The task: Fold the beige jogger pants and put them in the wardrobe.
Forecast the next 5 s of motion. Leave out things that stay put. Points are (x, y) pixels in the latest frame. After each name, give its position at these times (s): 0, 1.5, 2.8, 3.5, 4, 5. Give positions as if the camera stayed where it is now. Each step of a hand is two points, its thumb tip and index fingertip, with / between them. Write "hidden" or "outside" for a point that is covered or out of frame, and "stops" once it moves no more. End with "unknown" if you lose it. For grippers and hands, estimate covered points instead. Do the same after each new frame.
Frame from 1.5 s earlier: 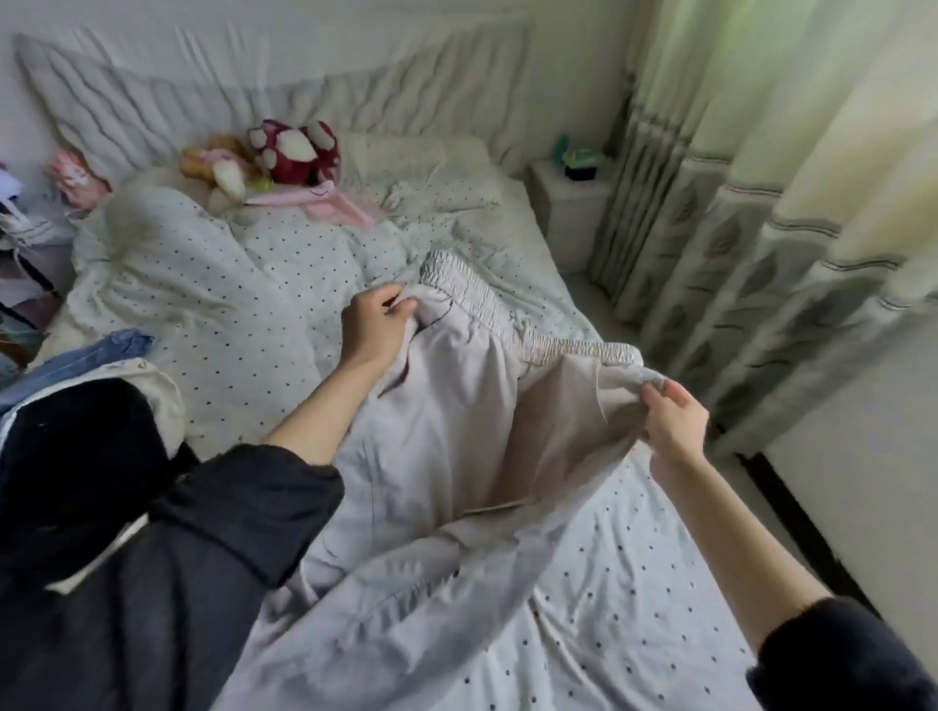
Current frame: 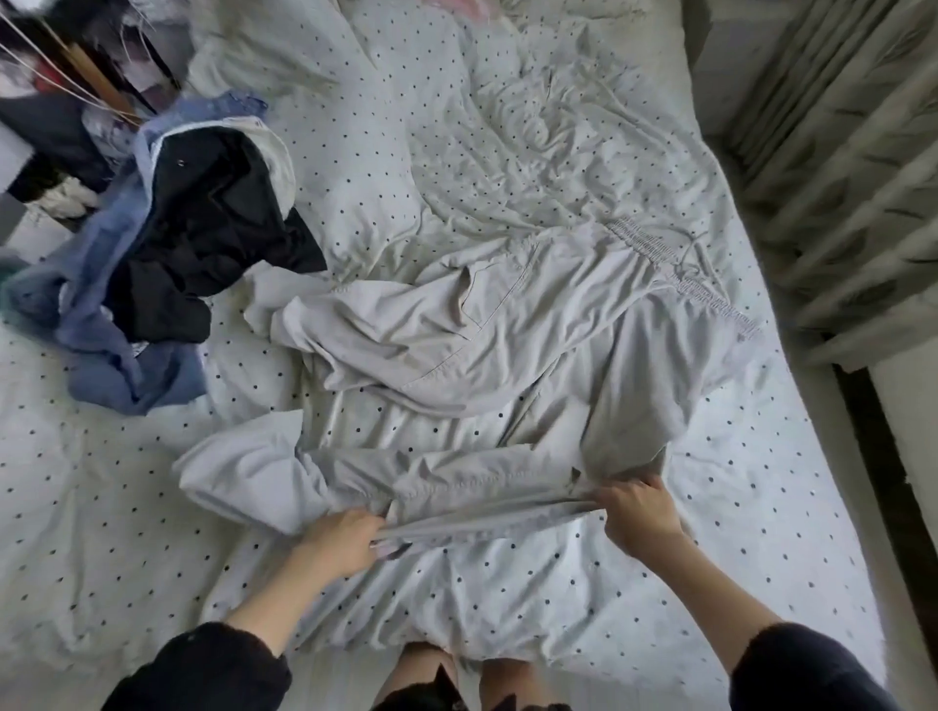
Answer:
beige jogger pants: (542, 374) (417, 410) (365, 380) (339, 398) (343, 400) (501, 364)
left hand: (381, 540)/(376, 536) (169, 466)/(177, 449) (132, 370)/(117, 339) (112, 405)/(93, 408) (179, 460)/(179, 438) (563, 515)/(555, 463)
right hand: (613, 505)/(590, 493) (323, 424)/(332, 405) (237, 343)/(246, 305) (222, 480)/(220, 433) (288, 467)/(275, 440) (730, 363)/(722, 379)

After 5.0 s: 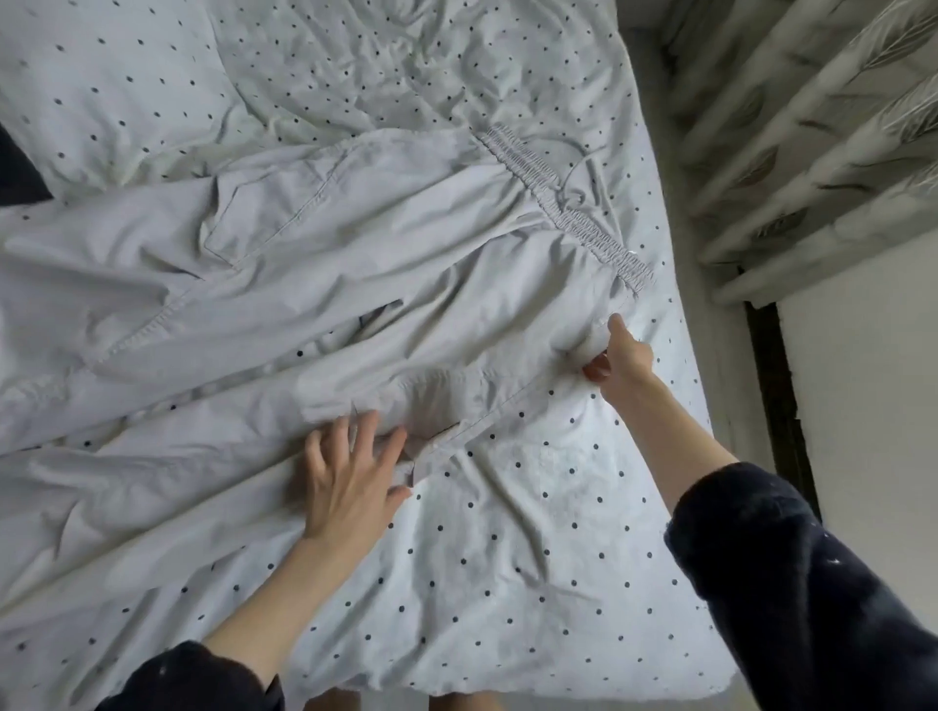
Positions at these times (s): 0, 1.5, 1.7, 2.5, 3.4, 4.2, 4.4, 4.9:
beige jogger pants: (300, 330) (339, 286) (340, 286) (220, 299) (78, 323) outside outside outside
left hand: (390, 522)/(384, 457) (197, 193)/(200, 191) (237, 192)/(231, 192) (30, 404)/(22, 364) outside outside outside outside
right hand: (606, 317)/(596, 339) (577, 152)/(570, 172) (557, 162)/(548, 175) (206, 268)/(203, 226) outside outside outside outside

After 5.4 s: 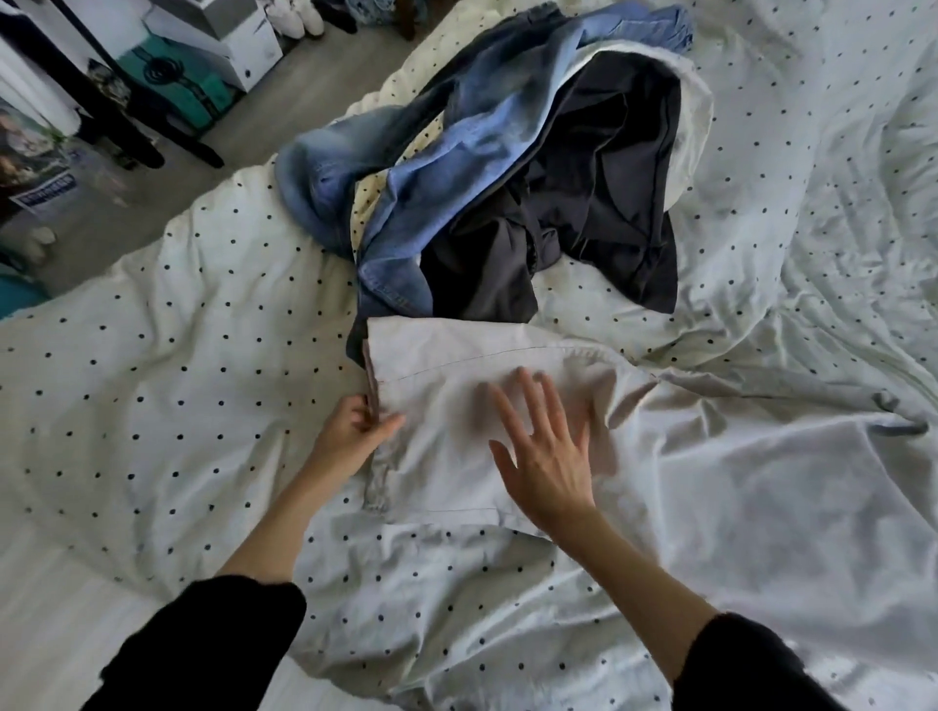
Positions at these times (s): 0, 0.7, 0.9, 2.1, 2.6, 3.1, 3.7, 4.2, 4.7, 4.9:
beige jogger pants: (718, 484) (686, 485) (693, 488) (816, 519) (809, 517) (889, 551) outside outside outside outside
left hand: (404, 414)/(383, 411) (369, 432)/(363, 435) (370, 425)/(376, 403) (571, 486)/(561, 478) (563, 449)/(540, 436) (621, 450)/(613, 434) (853, 532)/(856, 490) (734, 524)/(733, 477) (807, 484)/(811, 463) outside
right hand: (492, 444)/(496, 383) (448, 458)/(470, 393) (467, 466)/(476, 402) (596, 441)/(598, 397) (594, 489)/(602, 440) (706, 510)/(702, 467) (892, 540)/(865, 522) (819, 520)/(822, 463) (867, 536)/(855, 494) outside

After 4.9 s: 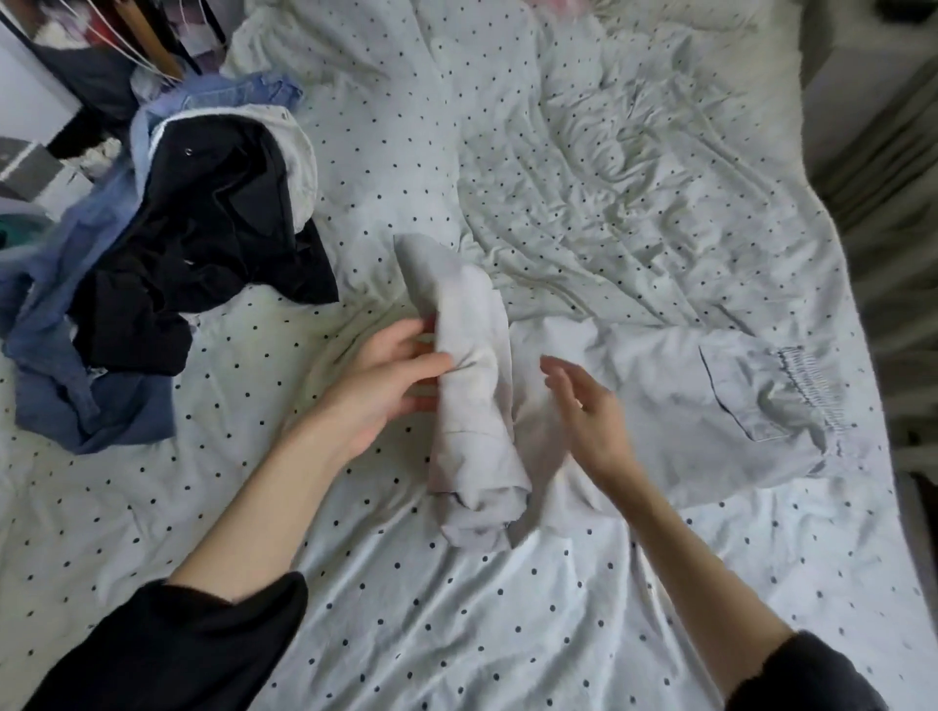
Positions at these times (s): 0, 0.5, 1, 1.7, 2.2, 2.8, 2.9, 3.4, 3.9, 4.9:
beige jogger pants: (623, 403) (647, 398) (637, 424) (571, 424) (571, 421) (529, 402) (529, 402) (521, 410) (522, 414) (515, 397)
left hand: (454, 356)/(457, 323) (505, 397)/(496, 388) (506, 416)/(493, 376) (532, 383)/(534, 358) (498, 423)/(494, 417) (458, 387)/(460, 377) (457, 384)/(454, 376) (445, 387)/(446, 382) (440, 397)/(439, 391) (453, 411)/(445, 411)
right hand: (549, 371)/(533, 362) (581, 411)/(597, 369) (555, 433)/(569, 380) (631, 382)/(595, 397) (619, 404)/(646, 424) (531, 440)/(535, 408) (568, 424)/(568, 407) (631, 418)/(609, 435) (671, 477)/(660, 490) (470, 438)/(471, 439)

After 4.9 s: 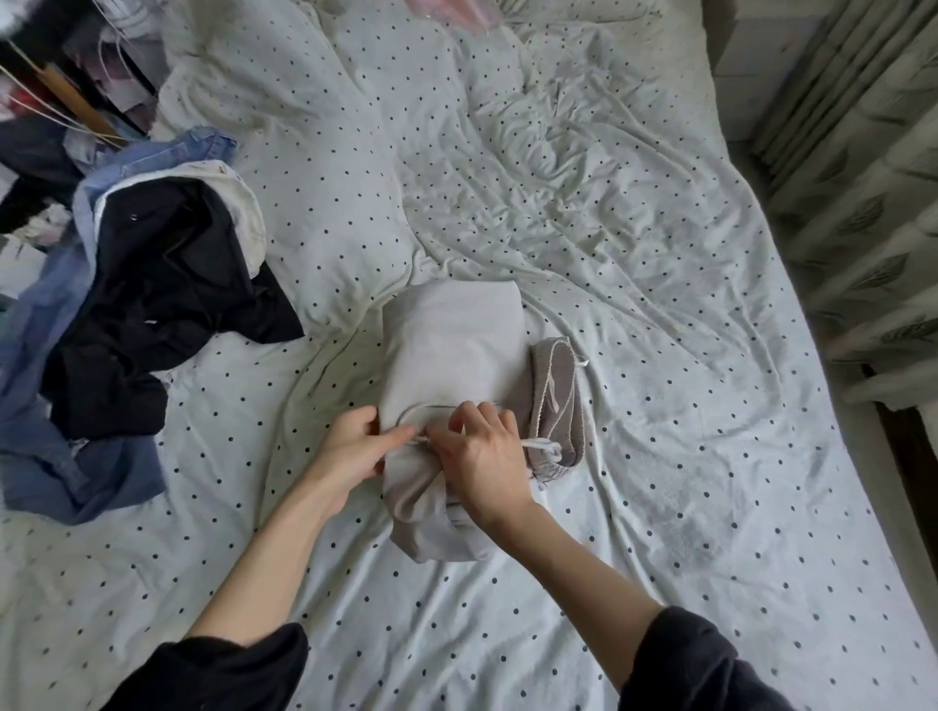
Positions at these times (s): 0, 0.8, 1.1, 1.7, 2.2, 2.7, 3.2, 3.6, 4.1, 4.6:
beige jogger pants: (472, 403) (472, 409) (468, 408) (467, 418) (426, 427) (431, 425) (427, 423) (661, 570) hidden hidden
left hand: (417, 426)/(411, 426) (418, 431)/(410, 425) (425, 439)/(411, 423) (420, 444)/(403, 417) (398, 412)/(379, 424) (449, 416)/(363, 415) (374, 406)/(373, 390) (578, 501)/(582, 443) unknown
right hand: (437, 448)/(438, 449) (435, 462)/(442, 463) (434, 455)/(440, 458) (584, 403)/(567, 415) (461, 453)/(441, 427) (479, 416)/(504, 414) (471, 417)/(501, 415) (734, 621)/(796, 661) unknown

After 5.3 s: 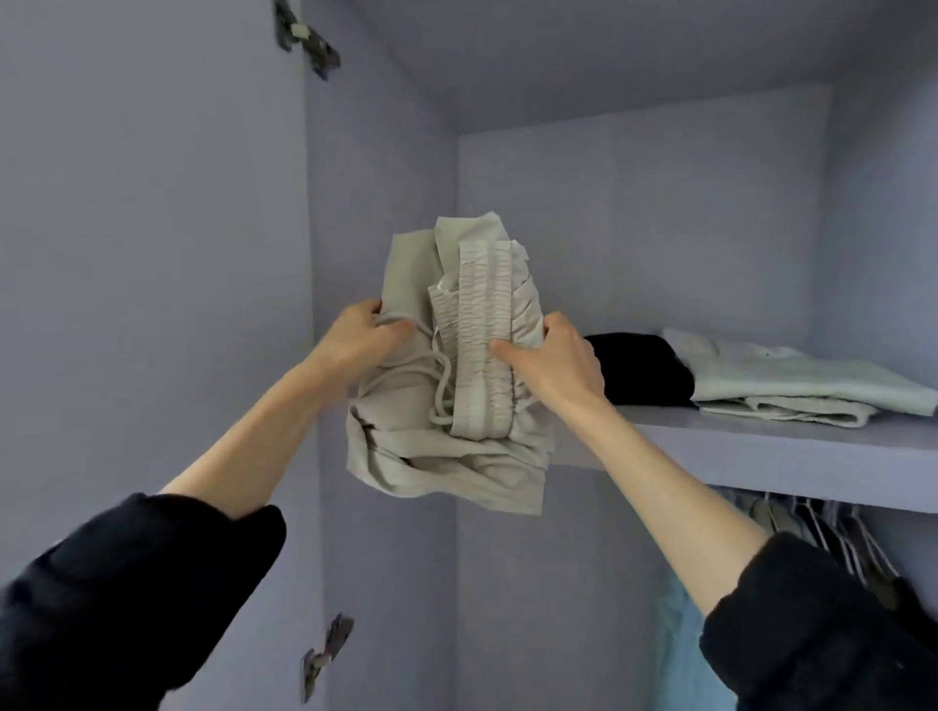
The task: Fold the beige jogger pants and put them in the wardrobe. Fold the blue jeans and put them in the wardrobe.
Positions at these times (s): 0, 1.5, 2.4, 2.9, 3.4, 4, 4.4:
beige jogger pants: (454, 367) (483, 355) hidden hidden hidden hidden hidden
left hand: (412, 322)/(415, 324) (478, 323)/(481, 306) unknown
right hand: (488, 338)/(528, 341) (519, 326)/(520, 318) unknown

